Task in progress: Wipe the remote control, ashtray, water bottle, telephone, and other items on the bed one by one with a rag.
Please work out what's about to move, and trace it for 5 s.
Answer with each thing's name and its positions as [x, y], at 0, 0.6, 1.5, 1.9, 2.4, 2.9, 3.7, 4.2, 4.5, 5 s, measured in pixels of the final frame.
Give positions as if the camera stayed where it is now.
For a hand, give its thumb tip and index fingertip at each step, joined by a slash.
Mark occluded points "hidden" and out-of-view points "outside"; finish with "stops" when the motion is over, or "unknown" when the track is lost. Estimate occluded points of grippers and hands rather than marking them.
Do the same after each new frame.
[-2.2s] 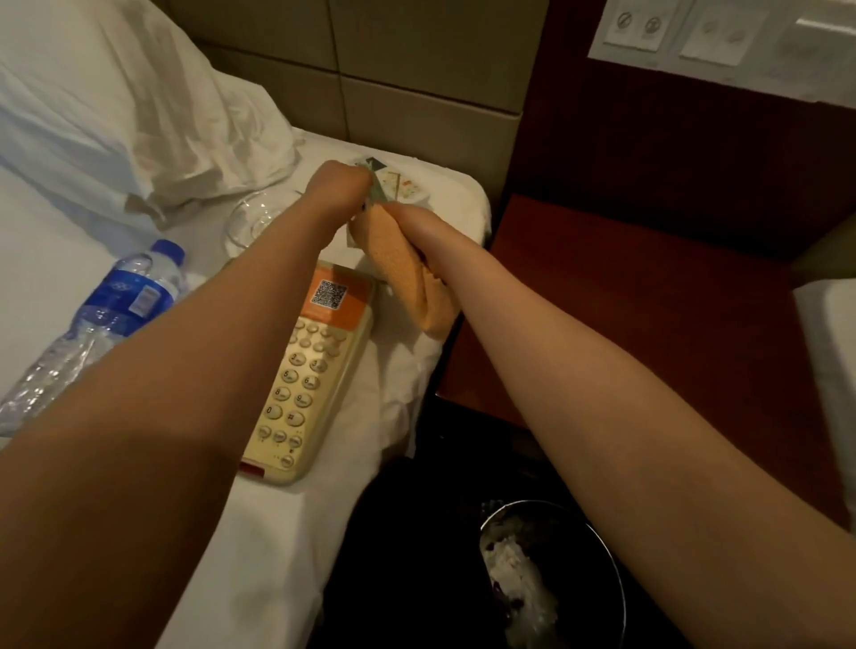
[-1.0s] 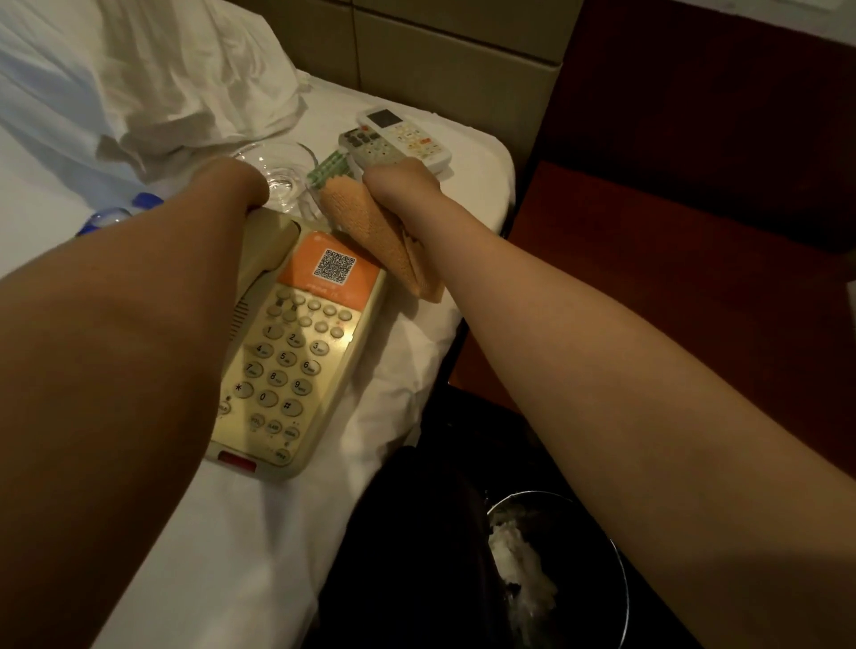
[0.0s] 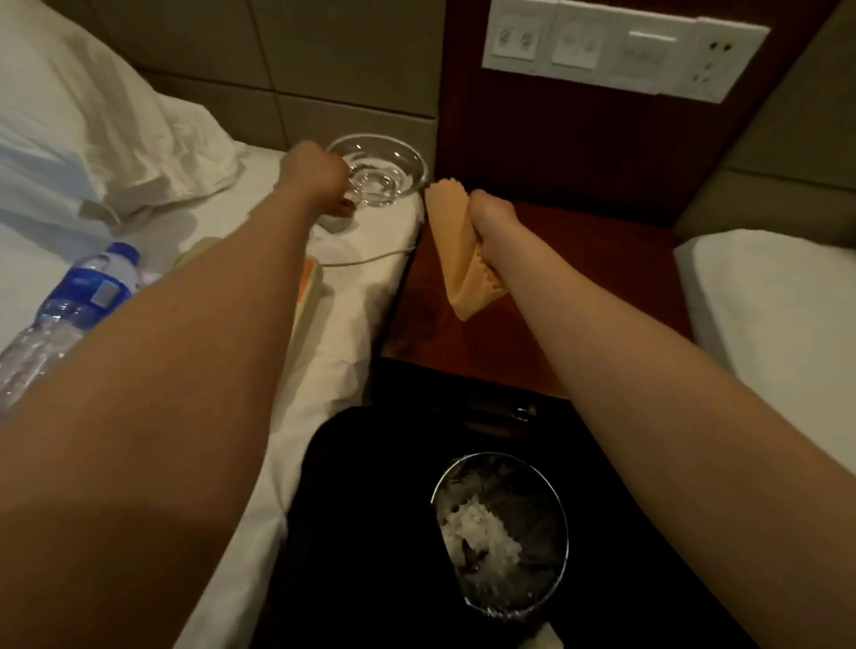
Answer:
orange rag: [459, 250] [573, 340] [518, 491] [518, 498] [528, 497] [545, 469] [528, 495] [543, 498] [535, 460] [519, 445]
clear glass ashtray: [376, 171] [510, 330] [503, 498] [502, 501] [506, 493] [497, 480] [507, 473] [519, 475] [510, 479] [499, 472]
left hand: [334, 164]/[334, 166] [463, 313]/[465, 314] [480, 467]/[489, 472] [482, 471]/[490, 473] [480, 474]/[486, 473] [460, 467]/[466, 464] [471, 466]/[475, 448] [504, 484]/[518, 464] [504, 484]/[504, 482] [500, 469]/[504, 468]
right hand: [468, 194]/[471, 211] [611, 293]/[594, 313] [515, 471]/[509, 463] [506, 481]/[508, 484] [529, 483]/[529, 474] [556, 468]/[557, 447] [511, 475]/[520, 455] [532, 464]/[535, 466] [532, 436]/[526, 427] [538, 464]/[514, 425]

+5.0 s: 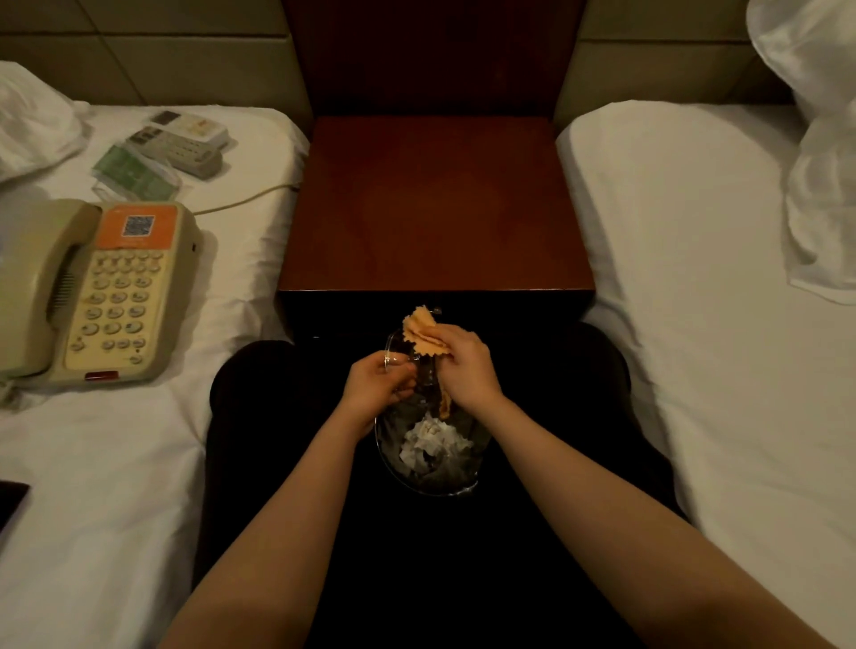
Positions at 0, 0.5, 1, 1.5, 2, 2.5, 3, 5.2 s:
orange rag: [427, 341] [419, 344] [436, 379] [407, 338] [417, 368] [410, 369] [320, 261] [26, 252]
clear glass ashtray: [408, 367] [413, 370] [415, 344] [388, 345] [390, 353] [382, 333] [297, 199] [59, 183]
left hand: [413, 366]/[413, 363] [416, 374]/[421, 370] [398, 350]/[409, 350] [399, 357]/[405, 351] [387, 358]/[395, 353] [373, 331]/[377, 330] [261, 147]/[266, 162] outside
right hand: [446, 353]/[421, 325] [441, 362]/[413, 328] [444, 348]/[434, 348] [428, 370]/[399, 324] [437, 370]/[425, 369] [403, 336]/[402, 321] [306, 198]/[300, 202] [22, 204]/[45, 210]

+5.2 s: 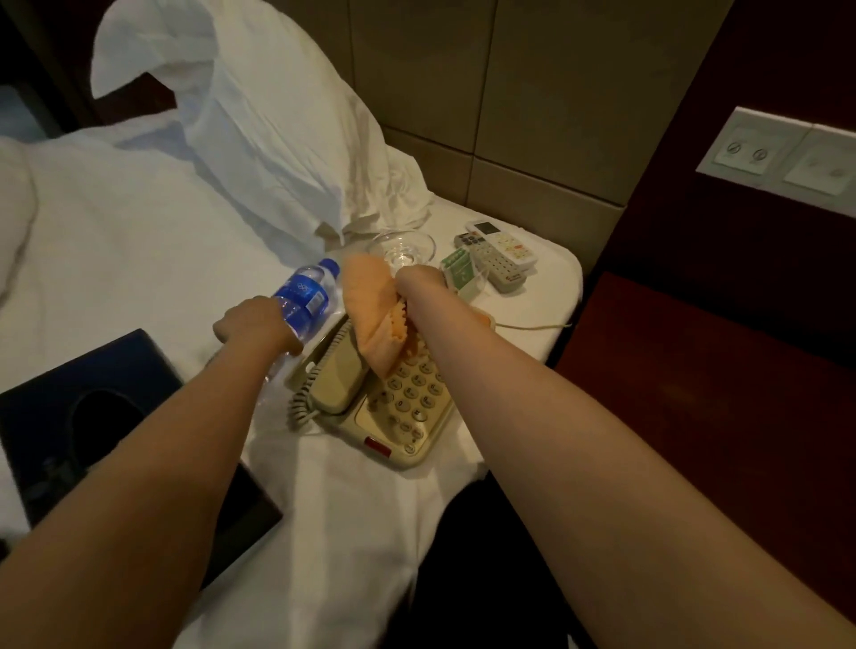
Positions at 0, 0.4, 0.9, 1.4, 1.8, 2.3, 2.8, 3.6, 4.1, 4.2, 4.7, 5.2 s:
orange rag: [376, 310] [413, 300] [608, 291] [728, 527] [709, 558] [729, 510] [679, 546] [661, 573] outside outside [638, 635] [702, 600]
water bottle with blue label: [284, 321] [305, 307] [581, 419] outside outside outside [661, 599] [638, 594] [676, 620] [683, 620] [649, 574] [630, 572]
left hand: [299, 350]/[263, 320] [338, 311]/[294, 296] [589, 357]/[600, 371] outside/[707, 638] outside outside [675, 619]/[665, 581] [659, 598]/[629, 547] [675, 588]/[667, 583] [688, 602]/[666, 570] [661, 596]/[625, 534] [652, 592]/[602, 524]
right hand: [403, 281]/[403, 283] [431, 258]/[446, 277] [637, 280]/[632, 283] [759, 534]/[756, 494] [738, 576]/[727, 599] [750, 529]/[733, 500] [666, 577]/[657, 541] [671, 583]/[649, 567] [640, 613]/[633, 635] [642, 610]/[632, 632] [662, 607]/[631, 594] [730, 608]/[710, 595]

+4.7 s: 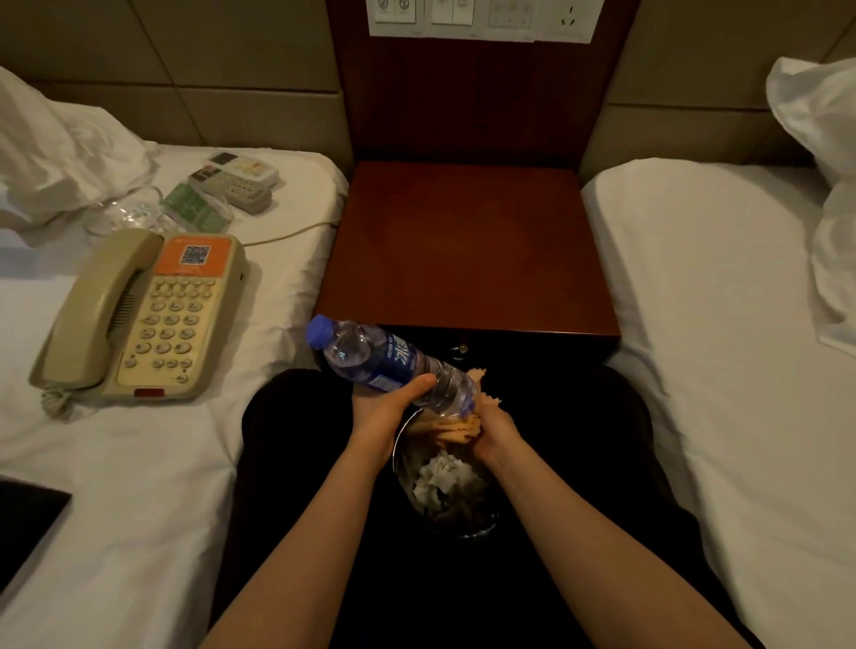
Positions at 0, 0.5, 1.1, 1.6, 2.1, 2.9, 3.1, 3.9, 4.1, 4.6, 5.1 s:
orange rag: [455, 420] [468, 370] [405, 405] [433, 435] [452, 390] [464, 423] [467, 417] [291, 365] [213, 366] [98, 321] [98, 317]
water bottle with blue label: [397, 367] [393, 374] [385, 367] [395, 375] [415, 403] [373, 363] [373, 358] [213, 276] [123, 279] outside outside
left hand: [432, 380]/[402, 354] [429, 382]/[393, 358] [391, 351]/[416, 369] [381, 349]/[401, 352] [423, 361]/[425, 369] [385, 345]/[356, 339] [379, 334]/[362, 332] [257, 279]/[250, 282] [177, 275]/[172, 283] [10, 307]/outside [22, 337]/outside
right hand: [461, 393]/[445, 398] [485, 365]/[472, 364] [427, 435]/[412, 416] [456, 413]/[448, 405] [450, 381]/[436, 375] [473, 398]/[444, 401] [464, 376]/[456, 393] [200, 326]/[216, 313] [118, 324]/[144, 307] [50, 268]/[95, 250] [60, 267]/[70, 258]

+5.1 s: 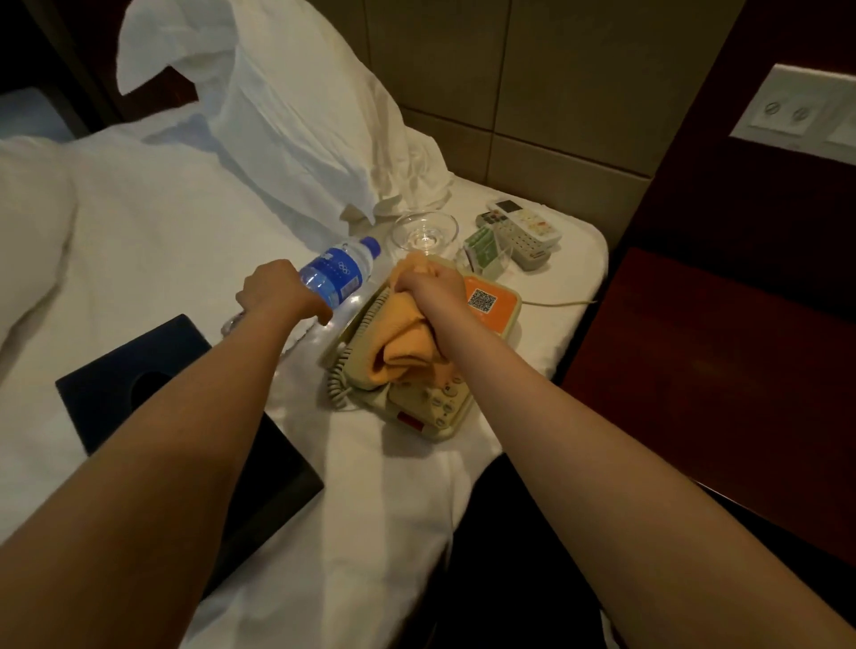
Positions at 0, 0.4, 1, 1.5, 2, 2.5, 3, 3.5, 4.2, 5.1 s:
orange rag: [401, 335] [445, 308] [420, 276] [419, 350] [437, 273] [430, 267] [378, 302] [374, 350] [448, 365] [492, 322]
water bottle with blue label: [308, 290] [324, 311] [310, 321] stops
beige corded telephone: [420, 359] [420, 359] [420, 359] [454, 369] [438, 374] [440, 374] [446, 362] [453, 374] stops
left hand: [331, 319]/[293, 286] [333, 304]/[313, 276] [378, 313]/[373, 321] [360, 360]/[374, 362] [372, 356]/[368, 344] [371, 355]/[367, 343] [333, 365]/[348, 360] [327, 381]/[348, 373] [378, 393]/[373, 376] [392, 367]/[380, 380]
right hand: [399, 283]/[405, 276] [446, 257]/[477, 247] [407, 284]/[405, 256] [387, 414]/[378, 380] [384, 309]/[382, 303] [375, 291]/[369, 279] [340, 349]/[355, 356] [340, 413]/[340, 398] [423, 420]/[404, 370] [462, 346]/[473, 300]

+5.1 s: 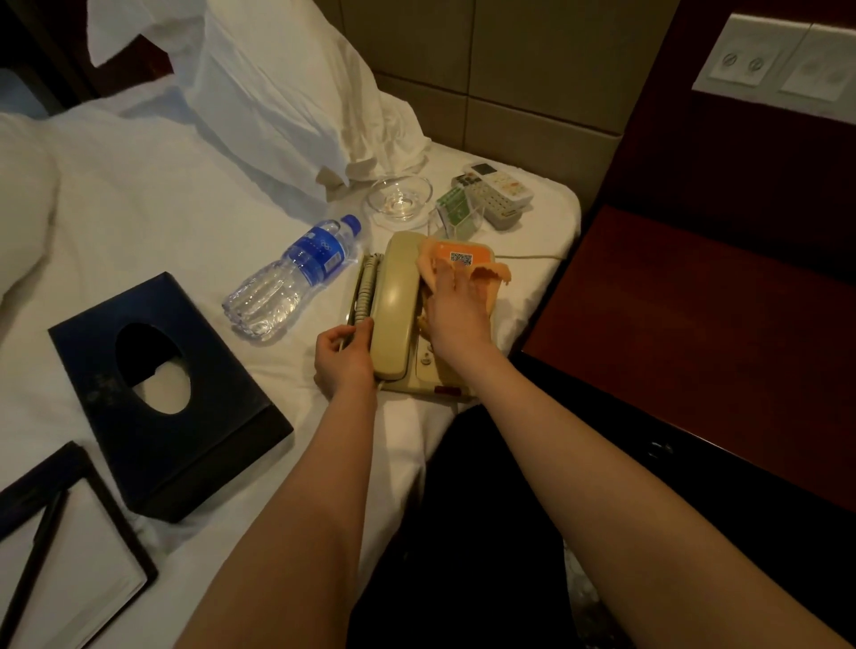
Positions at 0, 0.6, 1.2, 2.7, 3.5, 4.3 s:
orange rag: [461, 274] [460, 232] [448, 236] [472, 394] [501, 305] [438, 243]
beige corded telephone: [421, 317] [423, 320] [424, 321] [444, 323] [440, 327] [446, 345]
left hand: [368, 318]/[356, 330] [359, 296]/[360, 338] [333, 309]/[346, 337] [362, 343]/[371, 363] [362, 298]/[360, 324] [369, 299]/[381, 327]
right hand: [434, 298]/[443, 255] [442, 246]/[451, 216] [457, 245]/[453, 220] [466, 382]/[460, 390] [503, 289]/[492, 303] [430, 231]/[444, 254]

